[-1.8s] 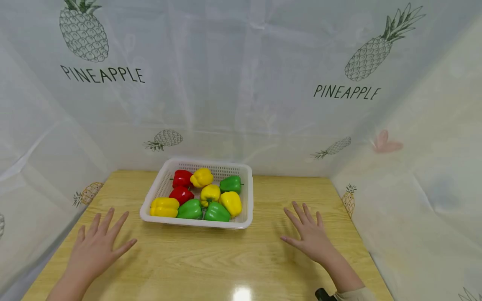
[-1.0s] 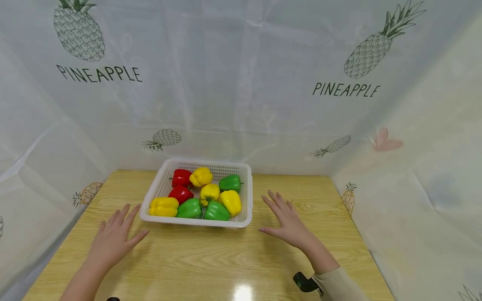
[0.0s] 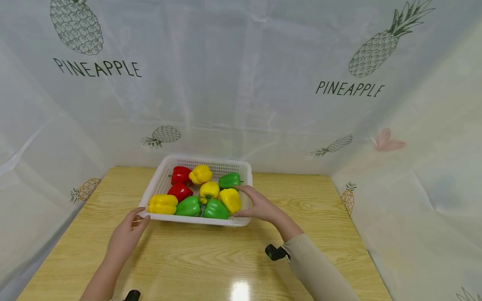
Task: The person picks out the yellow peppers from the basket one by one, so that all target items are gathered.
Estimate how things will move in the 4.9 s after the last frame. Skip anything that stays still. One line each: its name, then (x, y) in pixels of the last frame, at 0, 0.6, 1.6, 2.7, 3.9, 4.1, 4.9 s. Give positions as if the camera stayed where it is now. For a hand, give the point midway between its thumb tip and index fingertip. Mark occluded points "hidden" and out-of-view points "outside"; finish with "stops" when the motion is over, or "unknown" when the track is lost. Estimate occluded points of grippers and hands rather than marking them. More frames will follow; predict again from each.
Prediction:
right hand: (234, 203) (232, 198) (227, 199) (226, 196) (229, 189) (229, 190) (232, 193)

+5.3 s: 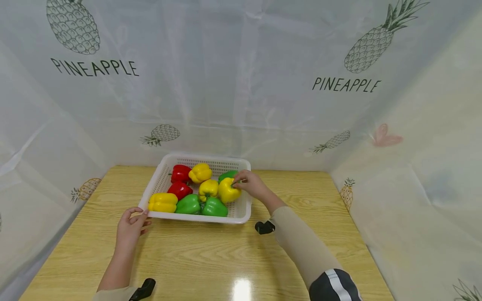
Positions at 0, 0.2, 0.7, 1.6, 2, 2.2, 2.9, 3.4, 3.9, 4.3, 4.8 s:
yellow bell pepper: (229, 191) (230, 188) (236, 186) (261, 189) (266, 193) (264, 196) (263, 198) stops
right hand: (233, 186) (235, 185) (244, 184) (270, 187) (275, 188) (273, 189) (269, 189) (269, 192) (269, 193) (265, 194) (264, 193)

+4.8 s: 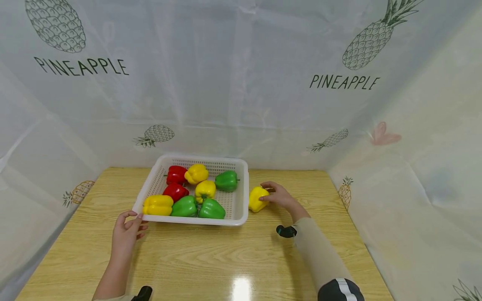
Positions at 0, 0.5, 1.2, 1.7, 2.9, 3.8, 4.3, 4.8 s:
yellow bell pepper: (258, 199) (260, 195) (260, 190) (260, 188) stops
right hand: (261, 194) (263, 190) (264, 185) (264, 183) (264, 182) (258, 171) (240, 168) (221, 176)

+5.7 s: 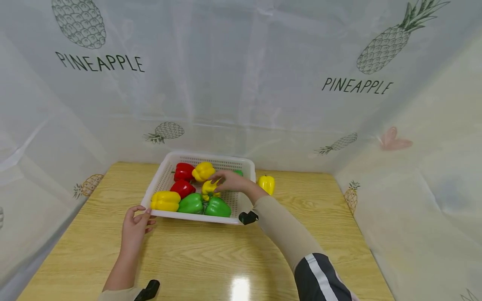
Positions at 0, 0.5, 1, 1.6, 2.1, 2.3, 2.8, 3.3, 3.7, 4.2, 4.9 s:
yellow bell pepper: (211, 189) (211, 189) (211, 189) (210, 190) (210, 191) (211, 192) (211, 192) (211, 193) (212, 190) (218, 188) (228, 188)
right hand: (211, 188) (207, 193) (208, 193) (211, 193) (212, 193) (212, 191) (212, 192) (213, 195) (212, 193) (216, 191) (227, 197)

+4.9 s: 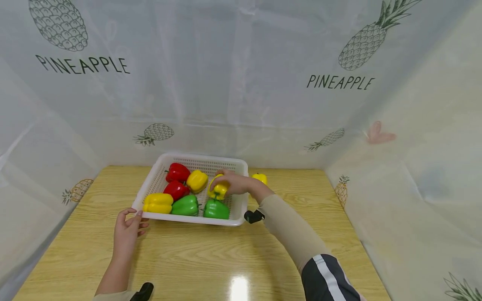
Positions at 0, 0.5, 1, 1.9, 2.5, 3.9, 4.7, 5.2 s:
yellow bell pepper: (218, 187) (222, 194) (228, 193) (253, 179) (267, 179) (278, 186) stops
right hand: (218, 197) (222, 203) (231, 200) (257, 183) (271, 180) (283, 179) stops

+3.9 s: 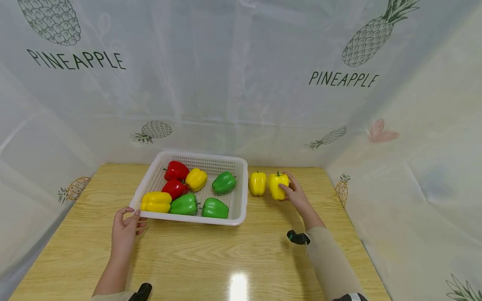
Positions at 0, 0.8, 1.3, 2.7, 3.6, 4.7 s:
right hand: (283, 178) (285, 179) (286, 181) (290, 180) (289, 179) (266, 169)

